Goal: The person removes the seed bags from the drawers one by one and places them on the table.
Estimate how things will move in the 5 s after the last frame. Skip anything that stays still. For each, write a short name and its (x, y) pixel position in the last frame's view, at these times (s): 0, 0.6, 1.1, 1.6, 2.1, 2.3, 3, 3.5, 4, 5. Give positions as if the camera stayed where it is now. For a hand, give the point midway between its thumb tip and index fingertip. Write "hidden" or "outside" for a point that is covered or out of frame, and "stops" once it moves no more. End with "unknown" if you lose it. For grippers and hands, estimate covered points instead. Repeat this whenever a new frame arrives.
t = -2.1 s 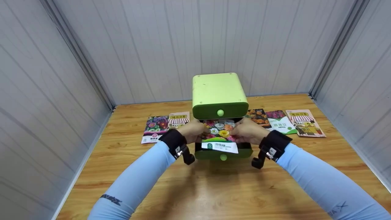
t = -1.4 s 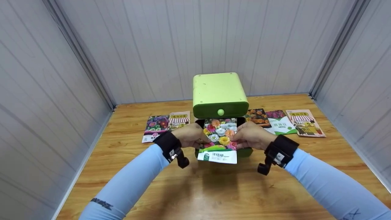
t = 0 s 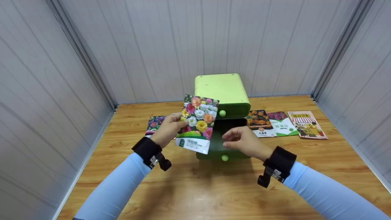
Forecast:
multicolored flower seed packet: (198, 123) (170, 117) (147, 118) (136, 121) (132, 128) (134, 128) (135, 130) (136, 131) (136, 130) (133, 133)
left hand: (188, 117) (161, 114) (137, 115) (126, 121) (121, 127) (123, 129) (127, 132) (131, 135) (134, 130) (183, 100)
right hand: (221, 141) (221, 149) (221, 151) (221, 150) (221, 150) (221, 150) (221, 150) (221, 150) (221, 150) (220, 159)

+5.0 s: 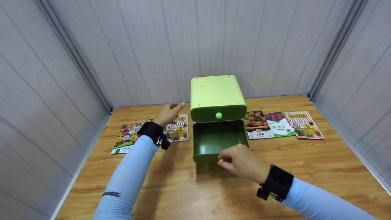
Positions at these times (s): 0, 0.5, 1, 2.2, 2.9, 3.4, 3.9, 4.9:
green drawer with round knob: (218, 150) (220, 150) (221, 150) (220, 141) (219, 134) (218, 131) (216, 128) (219, 127)
left hand: (179, 103) (188, 101) (197, 100) stops
right hand: (216, 162) (223, 167) (222, 165) (221, 153) (220, 144) (218, 138) stops

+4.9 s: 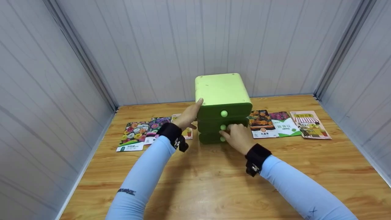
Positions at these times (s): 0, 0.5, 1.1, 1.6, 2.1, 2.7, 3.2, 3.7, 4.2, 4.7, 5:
green drawer with round knob: (219, 139) (219, 138) (218, 138) (220, 141) (222, 150) (223, 158) (224, 162) (224, 165) (223, 164) (226, 166) (226, 166)
left hand: (201, 101) (206, 112) (209, 113) (209, 113) (209, 114) (208, 113) (208, 113) (208, 113) (205, 115) (202, 134) (210, 140)
right hand: (222, 134) (224, 140) (223, 140) (223, 146) (225, 155) (226, 165) (226, 169) (226, 173) (227, 171) (228, 148) (229, 140)

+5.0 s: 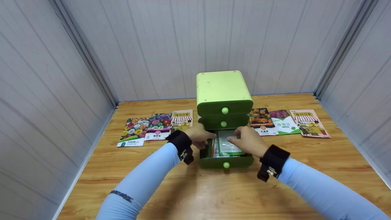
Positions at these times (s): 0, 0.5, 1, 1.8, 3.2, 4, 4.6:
green and white seed packet with magenta flowers: (229, 142) (229, 145) (226, 144) (226, 142) (223, 145) (233, 146) (246, 138)
left hand: (211, 136) (218, 136) (218, 138) (217, 137) (214, 145) (216, 138) (219, 131)
right hand: (229, 137) (227, 138) (226, 144) (226, 143) (225, 141) (234, 143) (245, 136)

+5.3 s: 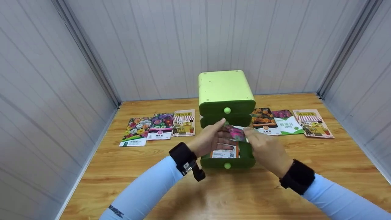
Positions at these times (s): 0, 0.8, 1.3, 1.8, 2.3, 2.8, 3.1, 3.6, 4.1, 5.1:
green and white seed packet with magenta flowers: (238, 134) (242, 137) (236, 140) (237, 146) (233, 145) (247, 137) (262, 136) (277, 139) (274, 149) (274, 152)
left hand: (230, 125) (230, 137) (223, 137) (223, 136) (224, 135) (213, 121) (200, 108) (196, 94) (206, 97) (205, 97)
right hand: (246, 132) (237, 140) (231, 147) (231, 141) (230, 144) (245, 136) (261, 135) (275, 140) (272, 150) (277, 155)

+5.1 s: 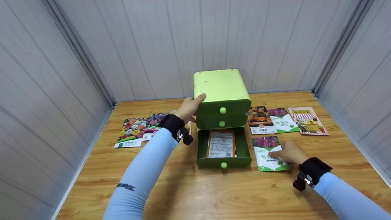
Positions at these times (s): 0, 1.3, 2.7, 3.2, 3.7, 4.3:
left hand: (201, 97) (202, 115) (214, 139) (214, 140) (211, 137) (212, 135)
right hand: (273, 154) (254, 140) (227, 146) (226, 147) (224, 144) (225, 141)

